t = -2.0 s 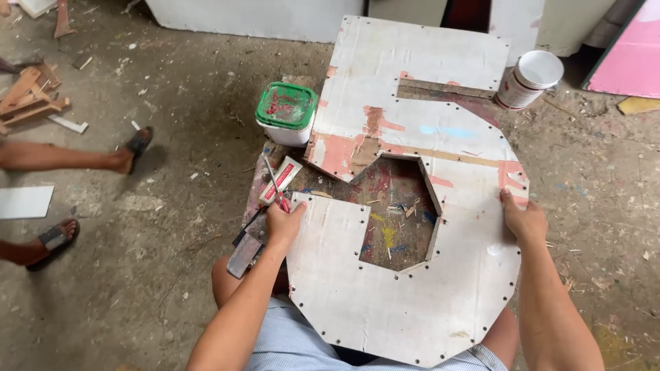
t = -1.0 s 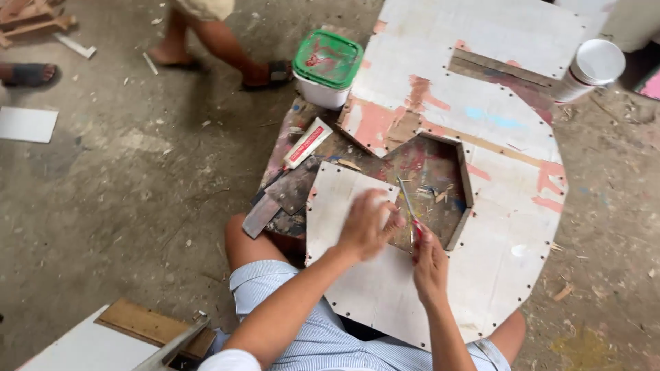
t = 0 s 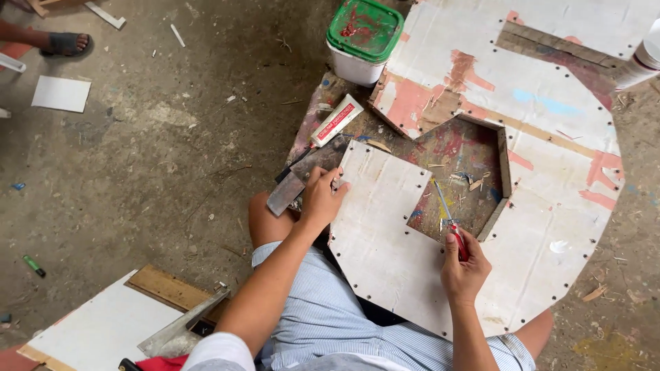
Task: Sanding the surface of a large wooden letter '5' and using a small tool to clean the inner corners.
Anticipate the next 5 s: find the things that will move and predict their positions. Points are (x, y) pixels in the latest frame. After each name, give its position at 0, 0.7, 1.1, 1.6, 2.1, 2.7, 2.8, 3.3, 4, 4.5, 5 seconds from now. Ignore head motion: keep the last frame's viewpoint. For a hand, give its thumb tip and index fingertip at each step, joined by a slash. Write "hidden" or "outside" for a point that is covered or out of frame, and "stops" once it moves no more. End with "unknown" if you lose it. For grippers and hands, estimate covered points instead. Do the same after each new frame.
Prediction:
red-handled screwdriver: (452, 223) (449, 222) (450, 222) (460, 220) (486, 188) (483, 130) (475, 124) (452, 116) (428, 88) hidden hidden
left hand: (348, 184)/(341, 171) (327, 184)/(304, 158) (330, 173)/(301, 145) (420, 152)/(411, 121) (415, 152)/(412, 128) (416, 154)/(414, 130) (416, 154)/(414, 130) (415, 155)/(413, 129) stops
right hand: (452, 236)/(456, 230) (449, 235)/(454, 229) (448, 234)/(454, 228) (457, 234)/(465, 227) (484, 202)/(493, 192) (487, 119)/(491, 126) (476, 113)/(480, 120) (455, 105)/(459, 113) (417, 86)/(438, 93) (439, 84)/(438, 72) (418, 77)/(403, 98)

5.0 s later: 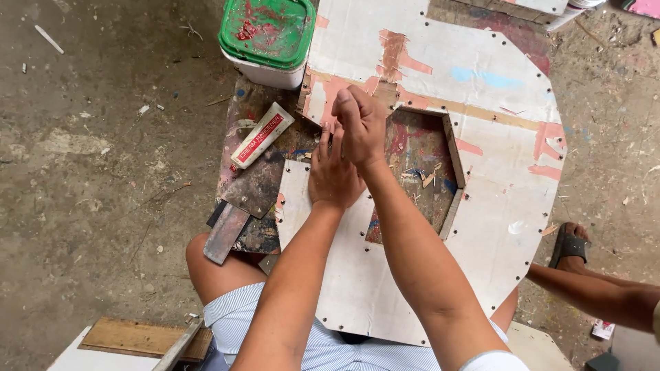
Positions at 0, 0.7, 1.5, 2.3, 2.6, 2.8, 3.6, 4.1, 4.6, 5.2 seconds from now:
right hand: (342, 90)/(331, 114) (342, 91)/(366, 117) (400, 66)/(385, 104) (355, 104)/(385, 134) (392, 59)/(376, 98) (400, 68)/(379, 111) (377, 133)/(401, 127) (369, 125)/(385, 118) (370, 128)/(375, 118) (364, 128)/(395, 120)

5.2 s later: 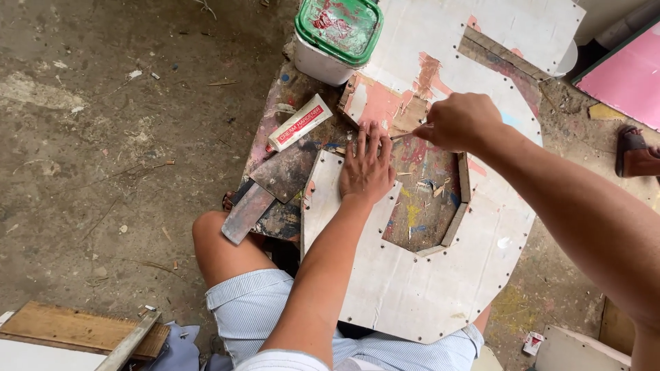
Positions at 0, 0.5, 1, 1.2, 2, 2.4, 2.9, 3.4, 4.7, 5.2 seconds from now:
left hand: (388, 167)/(384, 141) (386, 151)/(385, 132) (391, 138)/(391, 135) (390, 138)/(386, 139) (394, 138)/(388, 140) (395, 134)/(389, 137) (388, 144)/(391, 136) stops
right hand: (414, 130)/(437, 129) (410, 129)/(419, 141) (430, 98)/(416, 92) (426, 88)/(397, 112) (427, 83)/(410, 114) (416, 99)/(433, 130) (427, 86)/(444, 118) (403, 100)/(423, 129) (417, 139)/(412, 127) (415, 131)/(413, 137)

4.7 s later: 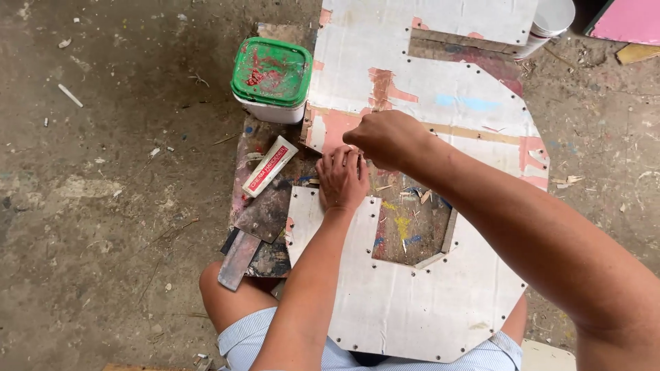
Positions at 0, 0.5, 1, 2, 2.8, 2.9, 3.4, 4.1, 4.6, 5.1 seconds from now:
right hand: (368, 155)/(361, 145) (364, 148)/(366, 154) (368, 150)/(376, 153) (375, 144)/(382, 149) (364, 155)/(356, 157) (365, 151)/(354, 152) (366, 151)/(358, 152) (359, 158)/(354, 143) (357, 154)/(352, 131) (355, 152)/(360, 130)

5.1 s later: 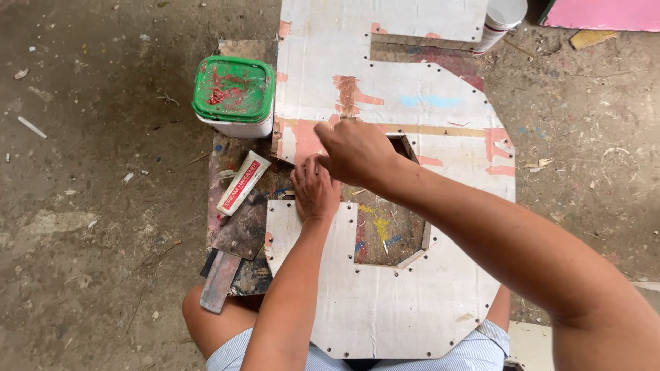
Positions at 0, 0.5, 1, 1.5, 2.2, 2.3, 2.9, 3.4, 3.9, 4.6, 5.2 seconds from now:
red-handled screwdriver: hidden hidden hidden hidden (333, 159) (336, 153) (349, 150) (346, 152) (342, 147) (338, 155) hidden
left hand: (334, 169)/(326, 167) (340, 173)/(328, 161) (330, 168)/(320, 152) (336, 170)/(322, 150) (339, 166)/(328, 165) stops
right hand: (323, 162)/(326, 140) (323, 165)/(315, 150) (324, 147)/(329, 141) (329, 151)/(329, 150) (337, 160)/(329, 159) (327, 169)/(339, 149) (351, 153)/(344, 151) (345, 152)/(344, 156) (328, 158)/(338, 151) (332, 147)/(337, 146) (322, 151)/(318, 140)

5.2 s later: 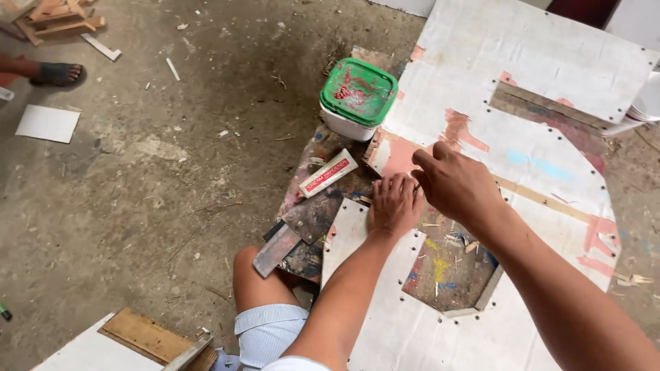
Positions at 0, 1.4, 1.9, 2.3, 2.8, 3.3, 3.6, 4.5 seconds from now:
red-handled screwdriver: hidden (481, 200) (457, 252) stops
left hand: (420, 190)/(413, 185) (417, 191)/(414, 187) (415, 191)/(413, 185) (411, 182)/(405, 184) (459, 218)/(424, 212) (420, 168)/(414, 167) (416, 161)/(414, 160) (269, 189)/(257, 196)
right hand: (420, 172)/(419, 161) (487, 212)/(477, 190) (461, 268)/(471, 261) stops

